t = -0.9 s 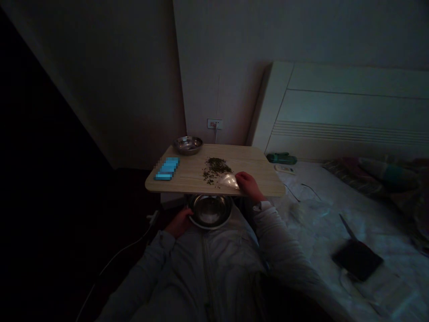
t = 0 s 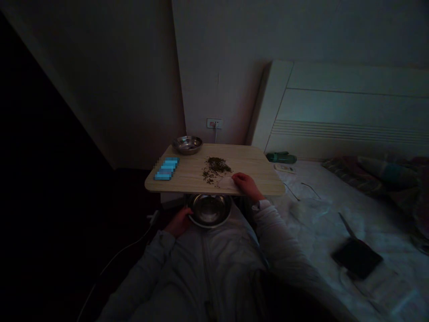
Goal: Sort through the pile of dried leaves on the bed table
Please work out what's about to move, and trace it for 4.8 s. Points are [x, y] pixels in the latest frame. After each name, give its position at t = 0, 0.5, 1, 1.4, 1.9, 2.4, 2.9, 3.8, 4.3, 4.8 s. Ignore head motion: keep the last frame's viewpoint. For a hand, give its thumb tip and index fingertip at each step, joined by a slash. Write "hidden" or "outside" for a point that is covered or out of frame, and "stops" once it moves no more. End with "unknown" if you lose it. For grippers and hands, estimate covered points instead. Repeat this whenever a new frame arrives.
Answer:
round steel bowl: [209, 209] [209, 210] [220, 210] [224, 209] [219, 209] stops
left hand: [195, 213]/[195, 206] [195, 213]/[195, 207] [204, 212]/[207, 205] [207, 212]/[210, 209] [203, 213]/[206, 207] stops

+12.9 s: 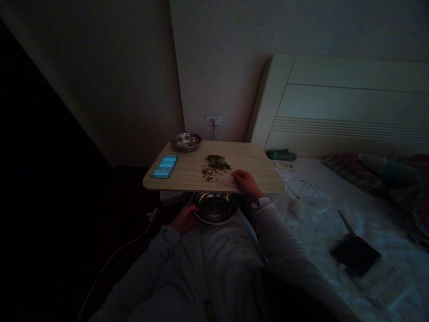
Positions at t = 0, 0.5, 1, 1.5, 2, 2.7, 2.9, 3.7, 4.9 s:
clear plastic scraper: [225, 178] [224, 179] [225, 180] [224, 181] [223, 182] [223, 184] [223, 184] [232, 169] [220, 170]
right hand: [231, 175]/[231, 178] [231, 175]/[230, 178] [231, 175]/[230, 179] [230, 177]/[230, 180] [229, 178]/[229, 181] [229, 179]/[228, 182] [229, 179]/[228, 182] [237, 161]/[236, 168] [225, 173]/[220, 168]

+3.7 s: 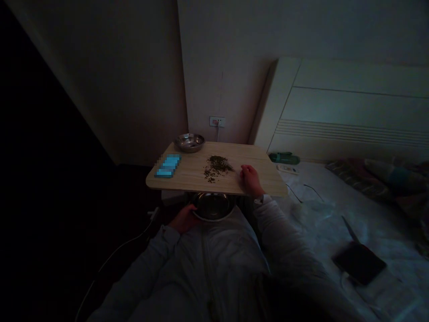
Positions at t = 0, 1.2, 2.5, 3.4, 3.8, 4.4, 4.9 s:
clear plastic scraper: [235, 171] [223, 171] [218, 178] [216, 179] [216, 175] [219, 174] [220, 175]
right hand: [240, 163]/[239, 169] [227, 174]/[223, 169] [225, 178]/[218, 175] [222, 179]/[218, 176] [221, 175]/[219, 172] [222, 172]/[223, 173] [224, 170]/[226, 173]

